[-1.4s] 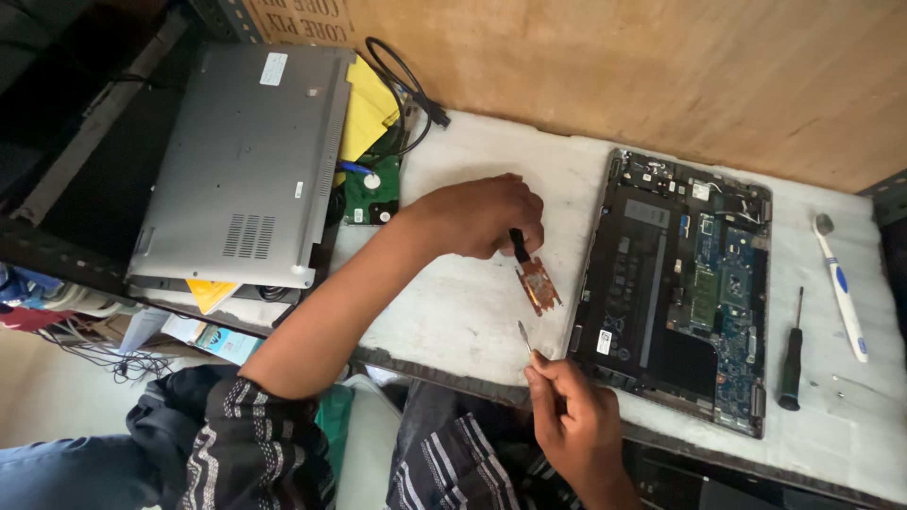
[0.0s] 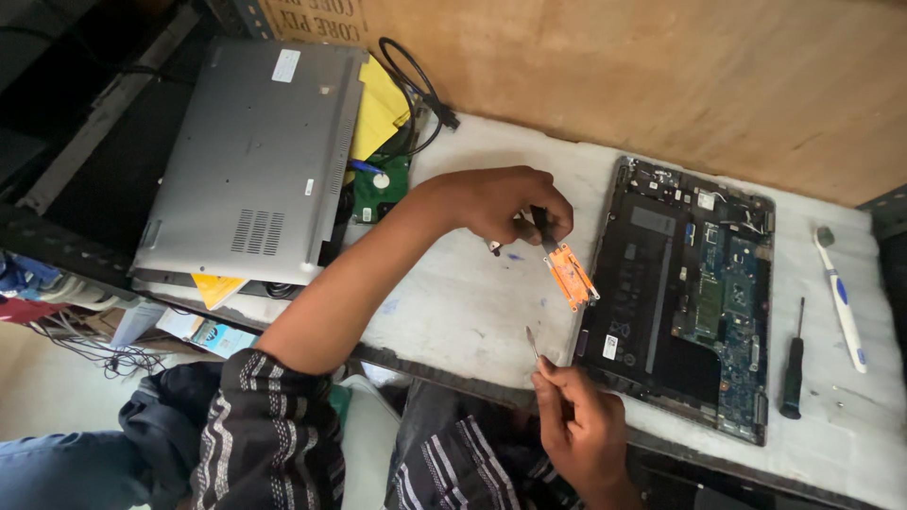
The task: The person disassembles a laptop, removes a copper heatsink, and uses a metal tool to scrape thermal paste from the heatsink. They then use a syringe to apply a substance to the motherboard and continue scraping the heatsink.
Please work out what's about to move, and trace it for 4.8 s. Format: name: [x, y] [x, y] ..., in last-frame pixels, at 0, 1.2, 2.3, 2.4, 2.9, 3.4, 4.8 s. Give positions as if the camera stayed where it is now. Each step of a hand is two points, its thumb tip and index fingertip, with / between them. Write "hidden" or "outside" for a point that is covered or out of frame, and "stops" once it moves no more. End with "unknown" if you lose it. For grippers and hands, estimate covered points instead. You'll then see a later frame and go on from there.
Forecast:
copper heatsink with heat pipe and fan: [553, 249] [225, 312] [182, 361] [187, 357] [365, 317] [423, 291] [411, 328]
metal spudger tool: [541, 363] [532, 330] [238, 356] [259, 349] [543, 321] [521, 350] [507, 324]
left hand: [516, 236]/[544, 239] [190, 329]/[218, 291] [159, 400]/[171, 351] [162, 414]/[168, 354] [364, 333]/[377, 300] [412, 311]/[402, 299] [430, 297]/[474, 255]
right hand: [536, 378]/[541, 367] [528, 348]/[539, 344] [241, 370]/[246, 361] [270, 373]/[274, 368] [536, 324]/[548, 298] [531, 345]/[529, 319] [489, 319]/[494, 311]

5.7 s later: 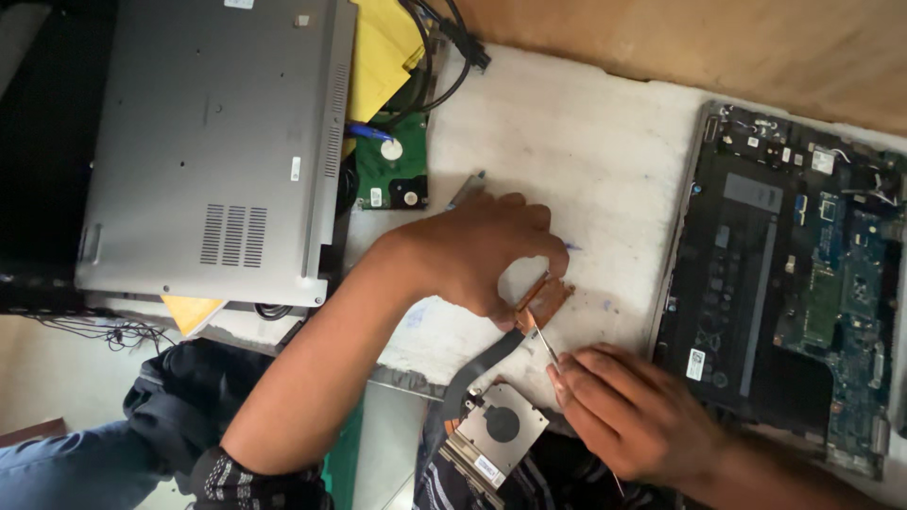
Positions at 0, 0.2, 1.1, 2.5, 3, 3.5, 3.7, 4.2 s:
metal spudger tool: [574, 397] [577, 387] [576, 389] [632, 259] [623, 255] [633, 249] [629, 252] [624, 255]
left hand: [505, 330]/[548, 280] [500, 334]/[550, 283] [502, 336]/[553, 283] [507, 345]/[571, 293] stops
right hand: [564, 398]/[563, 379] [566, 393]/[565, 377] [567, 394]/[568, 383] [613, 278]/[636, 239] [608, 276]/[628, 239] [603, 278]/[631, 237] [601, 277]/[629, 240] [597, 281]/[624, 245]

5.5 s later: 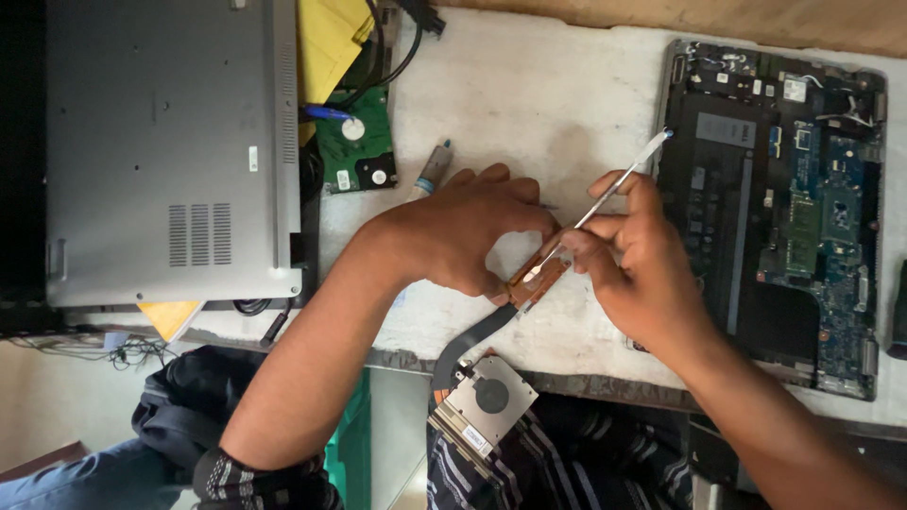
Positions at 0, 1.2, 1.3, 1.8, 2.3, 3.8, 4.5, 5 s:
metal spudger tool: [597, 207] [594, 271] [592, 274] [568, 289] [563, 305] [556, 301] [562, 301] [569, 296]
left hand: [494, 308]/[551, 246] [479, 302]/[522, 231] [477, 305]/[519, 236] [497, 279]/[505, 233] [490, 291]/[506, 240] [487, 289]/[509, 239] [483, 296]/[509, 242] [499, 286]/[506, 240]
right hand: [572, 236]/[594, 194] [590, 275]/[593, 269] [581, 280]/[582, 270] [555, 299]/[550, 276] [553, 308]/[552, 296] [548, 309]/[543, 295] [556, 310]/[550, 297] [558, 306]/[556, 295]

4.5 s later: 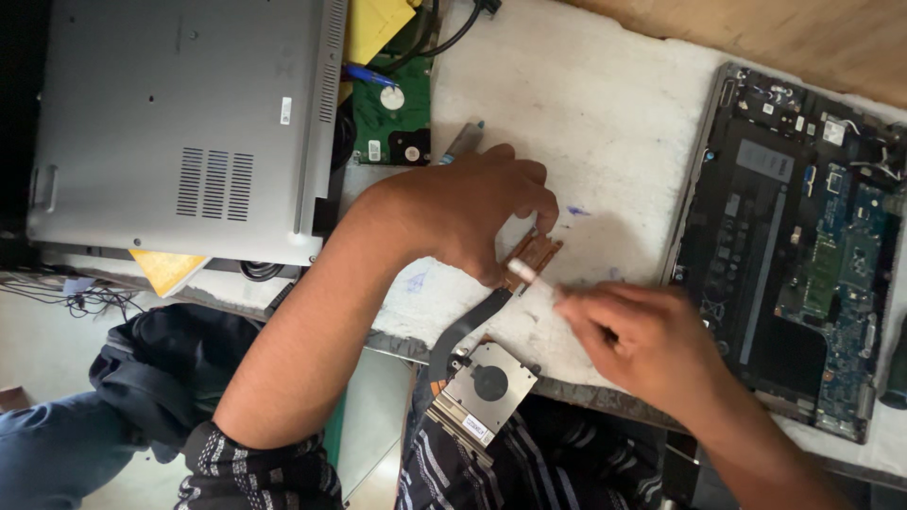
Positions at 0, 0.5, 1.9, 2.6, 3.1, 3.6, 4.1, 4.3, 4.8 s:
metal spudger tool: [575, 306] [585, 302] [572, 310] [581, 294] [579, 270] [565, 290] [573, 305] stops
left hand: [498, 290]/[534, 238] [516, 282]/[530, 237] [495, 284]/[532, 234] [533, 265]/[541, 234] [513, 280]/[544, 228] [497, 284]/[538, 228] [490, 284]/[536, 231] stops
right hand: [569, 314]/[564, 301] [572, 310]/[572, 299] [561, 311]/[558, 299] [582, 302]/[575, 284] [600, 304]/[569, 264] [582, 310]/[557, 282] [575, 323]/[567, 301] [571, 325]/[568, 304] [569, 319]/[572, 310]

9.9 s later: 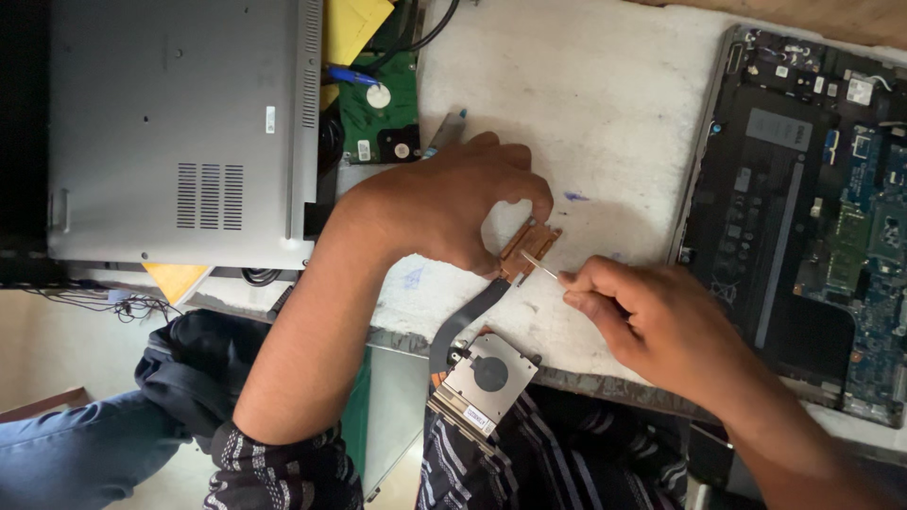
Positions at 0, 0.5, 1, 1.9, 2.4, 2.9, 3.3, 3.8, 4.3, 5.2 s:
metal spudger tool: [580, 290] [578, 291] [570, 297] [645, 262] [573, 279] [572, 281] [664, 262] [663, 248] [642, 258] [698, 218]
left hand: [490, 281]/[536, 220] [486, 277]/[534, 217] [489, 280]/[536, 219] [490, 271]/[523, 221] [489, 272]/[529, 211] [509, 273]/[535, 203] [506, 283]/[535, 201] [551, 241]/[541, 198] [566, 184]/[551, 182] [540, 299]/[517, 241]
right hand: [568, 299]/[583, 302] [570, 300]/[588, 297] [574, 305]/[579, 302] [649, 273]/[650, 255] [574, 303]/[575, 296] [578, 304]/[586, 294] [658, 269]/[672, 245] [653, 251]/[666, 227] [628, 264]/[644, 228] [685, 248]/[679, 201]

